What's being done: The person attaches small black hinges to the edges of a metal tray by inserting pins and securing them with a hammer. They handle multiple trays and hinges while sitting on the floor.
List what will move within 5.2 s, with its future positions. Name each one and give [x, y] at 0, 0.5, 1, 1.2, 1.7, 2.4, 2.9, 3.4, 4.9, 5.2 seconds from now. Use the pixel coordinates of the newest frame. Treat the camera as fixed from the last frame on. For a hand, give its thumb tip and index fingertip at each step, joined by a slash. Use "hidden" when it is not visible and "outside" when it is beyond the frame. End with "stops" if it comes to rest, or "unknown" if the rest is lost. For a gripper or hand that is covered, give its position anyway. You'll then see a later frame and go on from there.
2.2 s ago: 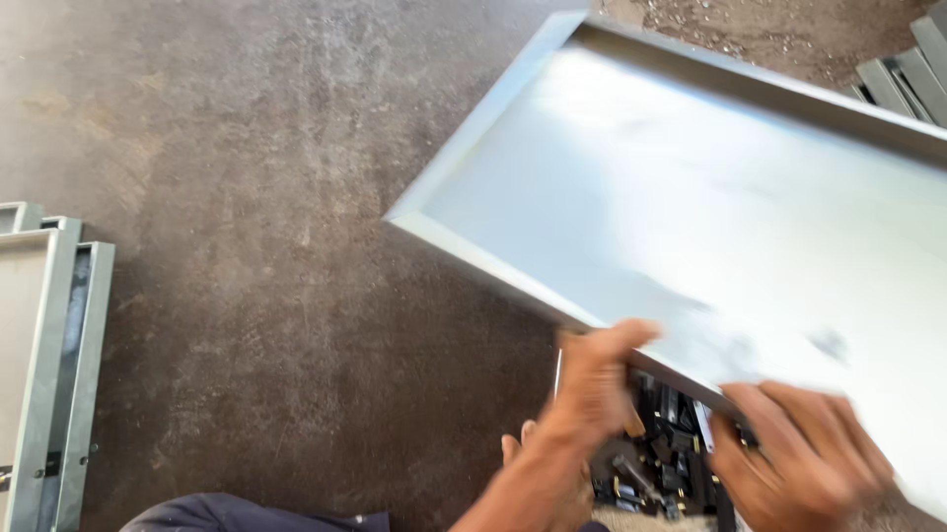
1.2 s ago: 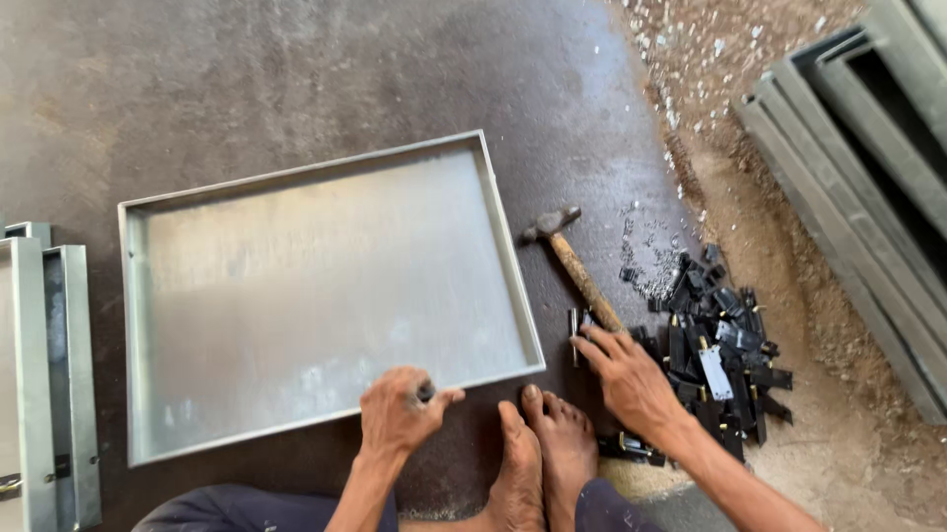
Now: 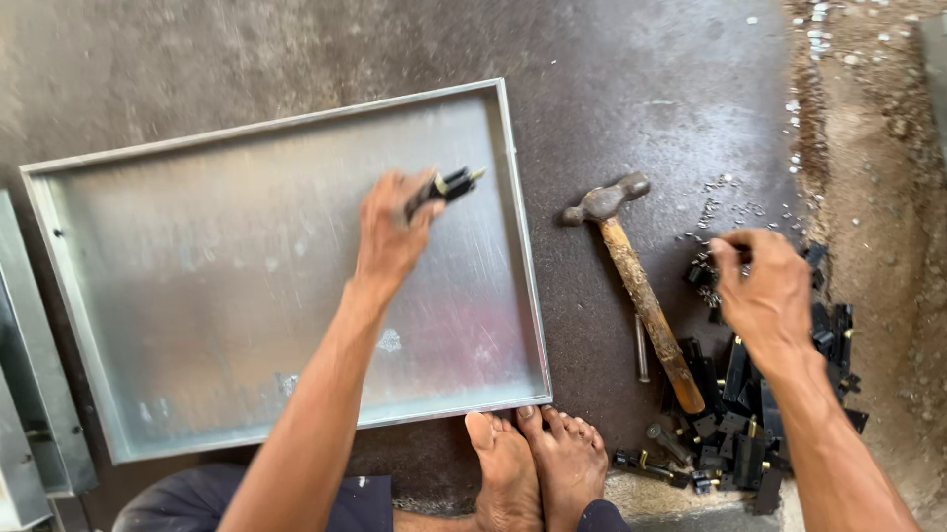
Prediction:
wooden-handled hammer: [639, 288] [639, 288] [639, 288] [639, 288] [639, 288] [587, 202] [592, 167] [749, 218] [734, 249] [736, 306]
black hinge with brass pin: [447, 186] [477, 123] [470, 116] [477, 111] [485, 118] [467, 137] [474, 138] [510, 146] stops
thin steel punch: [641, 347] [641, 347] [641, 347] [641, 347] [641, 347] [641, 347] [641, 347] hidden [591, 230] [714, 362]
left hand: [443, 208]/[433, 171] [480, 165]/[474, 133] [476, 158]/[470, 137] [477, 158]/[473, 135] [497, 149]/[484, 143] [493, 149]/[481, 147] [497, 143]/[487, 139] [611, 299]/[624, 290] [585, 285]/[617, 255] [663, 454]/[673, 441]
right hand: [711, 241]/[722, 238] [700, 200]/[700, 193] [514, 166]/[536, 156] [517, 164]/[537, 160] [631, 300]/[672, 268] [601, 259]/[610, 287] [619, 242]/[622, 277] [746, 301]/[727, 336] [755, 330]/[743, 367] [755, 374]/[745, 407]

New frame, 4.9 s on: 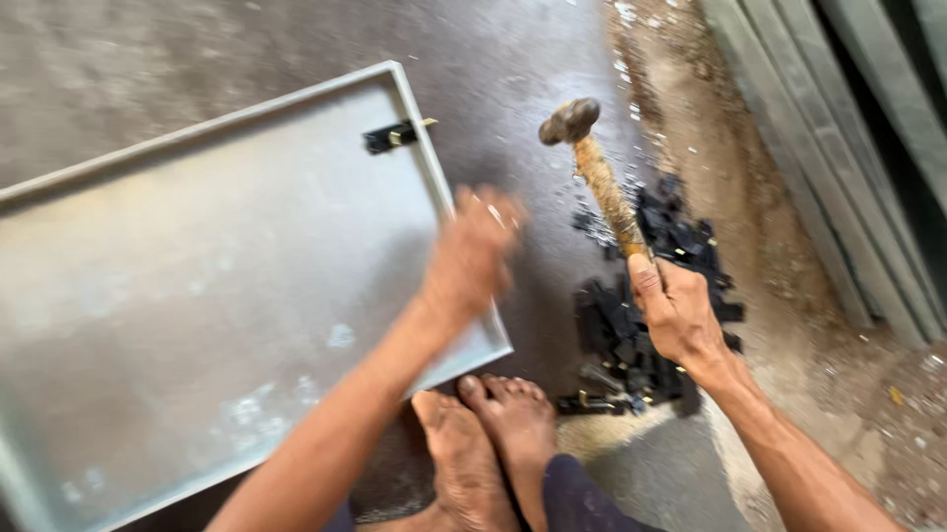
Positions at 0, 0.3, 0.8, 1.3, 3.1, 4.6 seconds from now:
shallow metal tray: [222, 303] [222, 303] [222, 303] [222, 303] [223, 321] [242, 295]
wooden-handled hammer: [610, 199] [631, 253] [578, 235] [524, 161] [615, 457] [460, 204]
thin steel punch: [496, 214] [629, 307] hidden hidden hidden hidden
left hand: [501, 262]/[521, 229] [611, 401]/[616, 388] [421, 125]/[416, 92] [419, 120]/[420, 87] [322, 434]/[311, 449] [405, 145]/[361, 89]
right hand: [645, 263]/[648, 300] [662, 306]/[664, 338] [615, 288]/[615, 321] [568, 233]/[579, 254] [502, 207]/[493, 191] [518, 267]/[529, 289]

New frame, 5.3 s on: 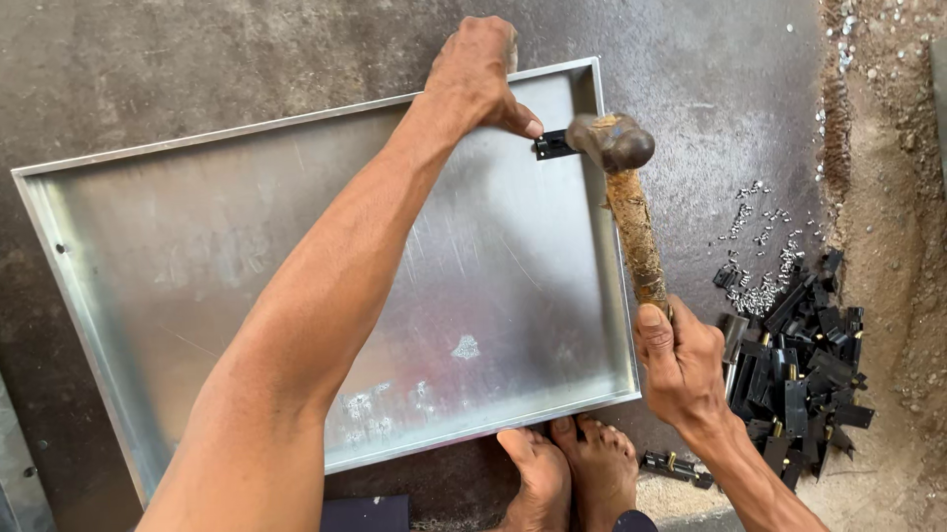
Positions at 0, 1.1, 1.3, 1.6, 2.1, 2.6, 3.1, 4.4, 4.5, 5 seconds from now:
shallow metal tray: [348, 281] [363, 301] [363, 301] [363, 301] [363, 301] [363, 301] [357, 322] [291, 203] stops
wooden-handled hammer: [636, 236] [667, 235] [641, 231] [621, 230] [662, 217] [676, 292] [668, 241] stops
black hinge with brass pin: [559, 143] [570, 140] [567, 137] [569, 138] [580, 144] [113, 364] stops
left hand: [535, 134]/[497, 74] [537, 137]/[511, 44] [537, 138]/[516, 42] [538, 138]/[515, 40] [545, 143]/[519, 26] [546, 145]/[519, 80] [489, 387]/[470, 367] [440, 374]/[411, 354] [481, 342]/[453, 320] [570, 403]/[582, 357]
right hand: [649, 313]/[645, 338] [663, 305]/[648, 329] [659, 311]/[652, 345] [654, 291]/[643, 325] [669, 286]/[660, 322] [686, 348]/[678, 356] [737, 323]/[747, 310] [608, 339]/[617, 320] [635, 360]/[654, 332] [635, 364]/[632, 340]

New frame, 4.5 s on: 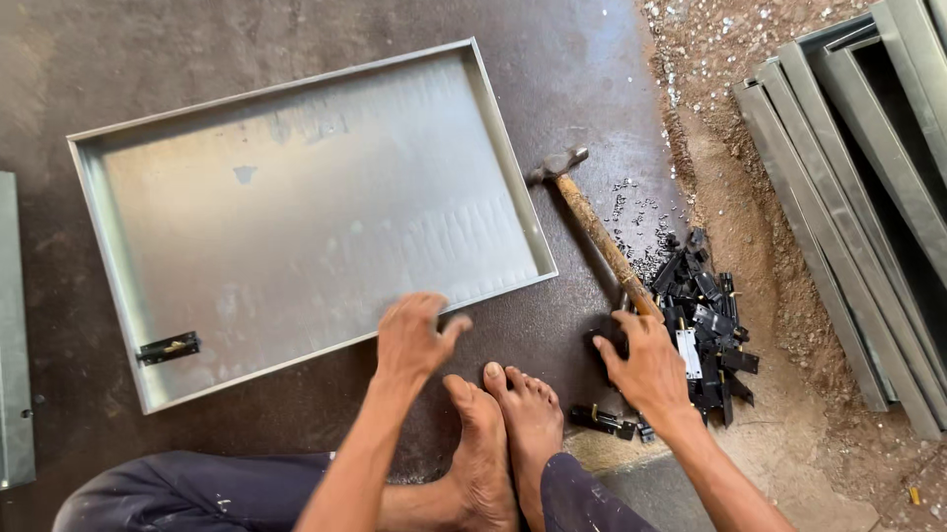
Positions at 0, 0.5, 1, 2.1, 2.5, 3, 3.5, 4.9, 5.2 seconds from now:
wooden-handled hammer: [596, 232] [596, 232] [596, 232] [596, 232] [596, 232] [605, 213] [555, 257] [753, 265] [761, 281]
black hinge with brass pin: hidden [552, 331] [451, 251] [494, 207] [507, 199] [501, 210] [502, 220] [521, 216] [521, 216]
left hand: [459, 321]/[435, 304] [537, 363]/[546, 326] [429, 271]/[423, 244] [483, 239]/[477, 222] [500, 230]/[496, 214] [505, 235]/[495, 217] [501, 234]/[496, 230] [630, 330]/[661, 321] [631, 339]/[647, 332]
right hand: [598, 337]/[612, 313] [590, 327]/[588, 310] [627, 187]/[630, 178] [504, 244]/[519, 243] [528, 229]/[543, 230] [630, 278]/[642, 298] [578, 308]/[589, 334] [740, 328]/[712, 356] [745, 344]/[717, 369]

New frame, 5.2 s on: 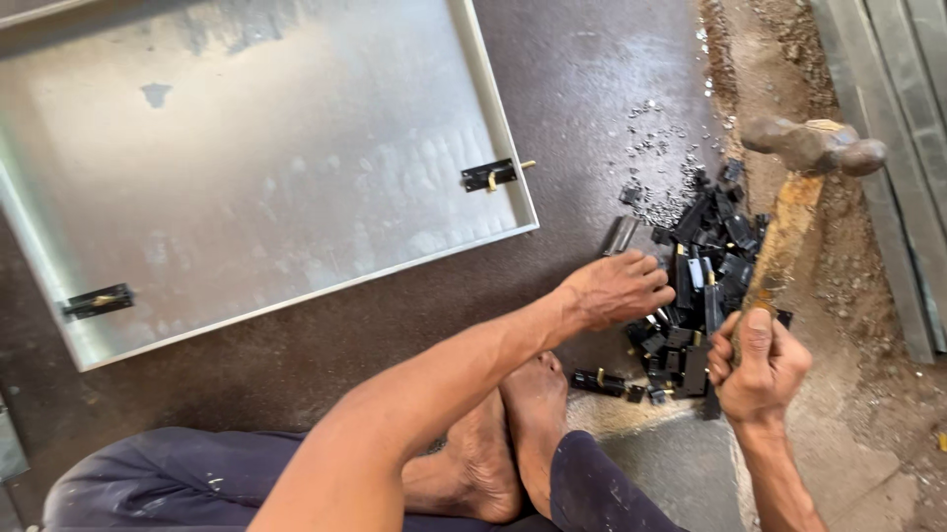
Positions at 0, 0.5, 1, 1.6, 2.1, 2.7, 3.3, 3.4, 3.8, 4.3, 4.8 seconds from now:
wooden-handled hammer: [784, 239] [706, 253] [870, 198] [594, 218] [797, 272] [640, 240] [675, 191] [879, 257] [637, 298] [688, 337] [688, 337]
thin steel punch: hidden [490, 143] [502, 155] [485, 146] [622, 319] stops
thick dark metal cylinder punch: [618, 236] [618, 236] [618, 236] [618, 236] [563, 191] [509, 146] [507, 142] [515, 145] [517, 186] [627, 151] [627, 151]
left hand: [631, 299]/[649, 292] [507, 159]/[510, 132] [506, 164]/[512, 146] [494, 151]/[501, 141] [664, 257]/[682, 258] [503, 155]/[519, 128] [505, 154]/[514, 125] [509, 155]/[516, 127] [515, 187]/[521, 161] [524, 248]/[489, 168] [495, 272]/[464, 216]
right hand: [759, 312]/[725, 336] [703, 327]/[684, 357] [727, 294]/[691, 295] [634, 287]/[630, 297] [774, 345]/[746, 379] [659, 310]/[649, 343] [656, 287]/[640, 291] [732, 301]/[696, 289] [656, 353]/[668, 365] [689, 203]/[700, 185] [678, 236]/[682, 230]

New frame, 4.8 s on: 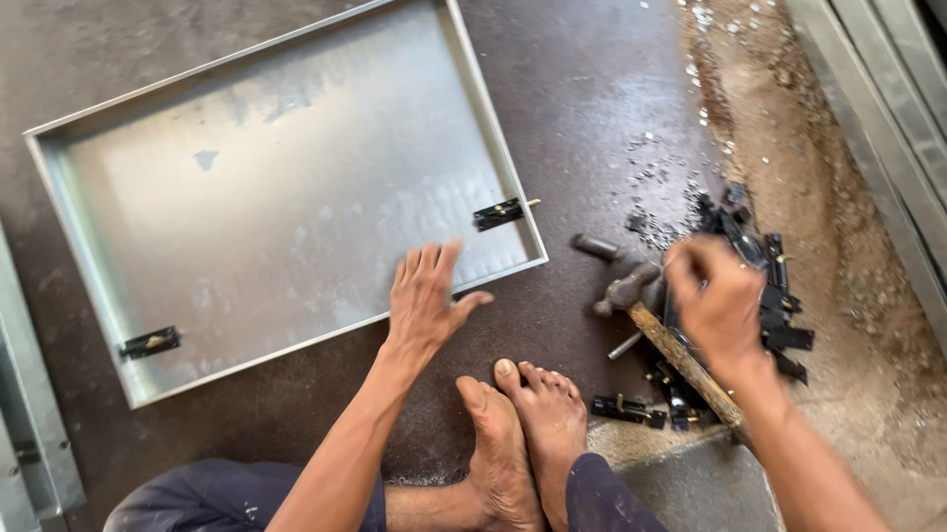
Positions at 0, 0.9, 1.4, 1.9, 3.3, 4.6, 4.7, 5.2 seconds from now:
shallow metal tray: [289, 192] [284, 195] [278, 194] [265, 199] [260, 185] [260, 185] [260, 185] [301, 316]
wooden-handled hammer: [678, 355] [673, 342] [574, 274] [573, 275] [566, 252] [590, 312] [557, 264] hidden
black hinge with brass pin: [499, 214] [499, 214] [499, 214] [499, 214] [498, 185] stops
left hand: [492, 300]/[460, 248] [480, 277]/[467, 266] [480, 274]/[471, 266] [480, 275]/[471, 266] [463, 181]/[460, 168] [496, 181]/[475, 175] [466, 218]/[459, 242] [320, 408]/[325, 390]
right hand: [662, 258]/[666, 252] [668, 374]/[706, 348] [600, 329]/[606, 338] [586, 322]/[599, 357] [594, 303]/[596, 338] [599, 348]/[616, 324] [499, 292]/[501, 256] [467, 374]/[458, 357]

